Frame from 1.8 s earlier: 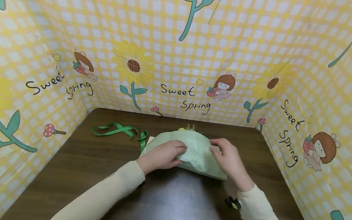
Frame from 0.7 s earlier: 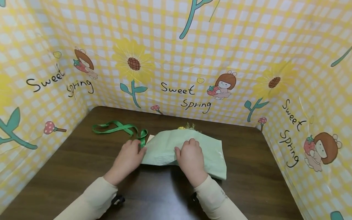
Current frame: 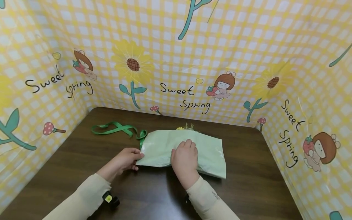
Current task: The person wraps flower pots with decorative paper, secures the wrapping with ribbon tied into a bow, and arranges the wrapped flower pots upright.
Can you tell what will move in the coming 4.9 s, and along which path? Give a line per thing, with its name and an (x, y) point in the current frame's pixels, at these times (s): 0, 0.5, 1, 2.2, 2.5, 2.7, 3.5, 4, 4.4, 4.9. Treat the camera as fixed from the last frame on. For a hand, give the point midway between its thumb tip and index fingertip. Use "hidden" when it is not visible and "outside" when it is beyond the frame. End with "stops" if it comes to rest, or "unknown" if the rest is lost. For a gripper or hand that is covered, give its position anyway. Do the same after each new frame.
light green wrapping paper: (177, 145) (177, 146) (176, 146) (178, 142) (180, 140) (181, 139) (184, 140) (183, 143) (186, 139) (181, 140)
pot of yellow flowers: (186, 128) (186, 128) (186, 128) (186, 128) (186, 128) (186, 128) (186, 128) (186, 128) (177, 126) (175, 127)
left hand: (139, 155) (139, 154) (140, 149) (148, 147) (153, 146) (157, 146) (169, 148) (172, 148) (178, 150) (177, 157)
right hand: (174, 147) (173, 147) (171, 149) (174, 146) (175, 147) (175, 147) (177, 149) (178, 147) (179, 150) (182, 145)

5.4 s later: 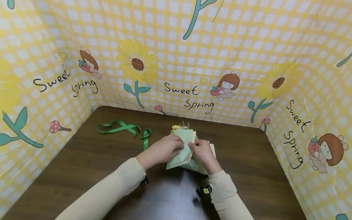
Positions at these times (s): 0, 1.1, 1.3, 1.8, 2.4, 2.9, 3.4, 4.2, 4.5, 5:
light green wrapping paper: (186, 149) (194, 147) (193, 146) (191, 144) (192, 148) stops
pot of yellow flowers: (179, 127) (175, 127) (175, 127) (173, 127) stops
right hand: (185, 146) (171, 167) (164, 169) (175, 161) (209, 153) (208, 153) (208, 153) (209, 152) (209, 150) (208, 146)

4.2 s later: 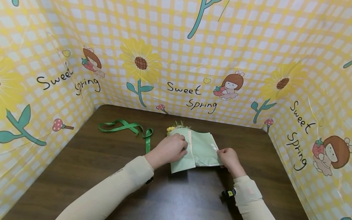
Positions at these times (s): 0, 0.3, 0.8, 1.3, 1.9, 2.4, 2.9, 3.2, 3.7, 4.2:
right hand: (211, 152) (212, 150) (211, 146) (206, 140) (207, 141) (208, 145) (210, 143) (209, 139) (208, 142) (207, 138)

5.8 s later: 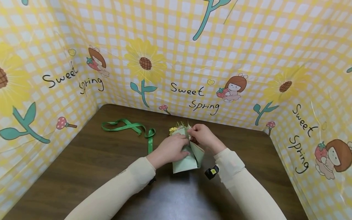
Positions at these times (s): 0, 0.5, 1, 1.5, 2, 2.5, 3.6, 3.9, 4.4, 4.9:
light green wrapping paper: (190, 155) (185, 154) (184, 154) (183, 154) (182, 150) (185, 151) stops
left hand: (183, 149) (178, 147) (173, 140) (173, 144) (174, 146) (178, 145) unknown
right hand: (183, 132) (181, 133) (176, 137) (178, 143) (181, 157) (186, 163) (193, 171) (193, 173) (185, 164) (177, 168)

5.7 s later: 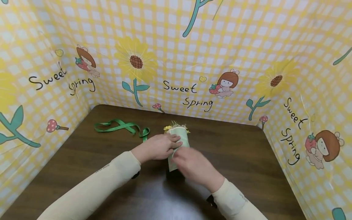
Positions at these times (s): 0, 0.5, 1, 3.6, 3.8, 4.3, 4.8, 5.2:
light green wrapping paper: (180, 145) (180, 150) (180, 161) (180, 162) (181, 162) (180, 164) (183, 163) (184, 161)
pot of yellow flowers: (176, 125) (177, 127) (182, 134) (184, 135) (188, 135) (187, 135) (184, 135) (183, 136)
green satin ribbon: (124, 125) (124, 125) (124, 125) (122, 125) (135, 128) (171, 128) stops
left hand: (173, 145) (174, 146) (176, 158) (197, 99) (212, 113) (179, 146) (177, 160) (175, 161)
right hand: (169, 159) (178, 151) (177, 158) (174, 159) (174, 159) (175, 159) (178, 158) (215, 133)

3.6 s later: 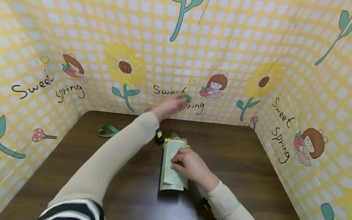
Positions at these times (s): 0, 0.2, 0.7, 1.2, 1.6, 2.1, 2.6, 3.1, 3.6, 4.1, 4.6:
light green wrapping paper: (172, 166) (173, 166) (172, 168) (175, 167) (176, 165) (175, 166) (176, 166) (174, 166) (175, 165) (178, 157) (179, 133)
pot of yellow flowers: (175, 139) (179, 139) (178, 139) (175, 139) (175, 139) (175, 139) (175, 139) (175, 139) (174, 138) (179, 128) (177, 114)
green satin ribbon: (112, 130) (125, 133) (162, 131) (162, 131) (161, 131) (171, 136) (201, 136) stops
left hand: (187, 102) (203, 115) (171, 150) (168, 164) (167, 165) (167, 166) (167, 165) (166, 162) (162, 165) (166, 154) (169, 133)
right hand: (165, 164) (166, 163) (167, 163) (170, 162) (207, 135) (231, 141) (216, 138) (173, 164) (174, 164) (177, 155) (177, 133)

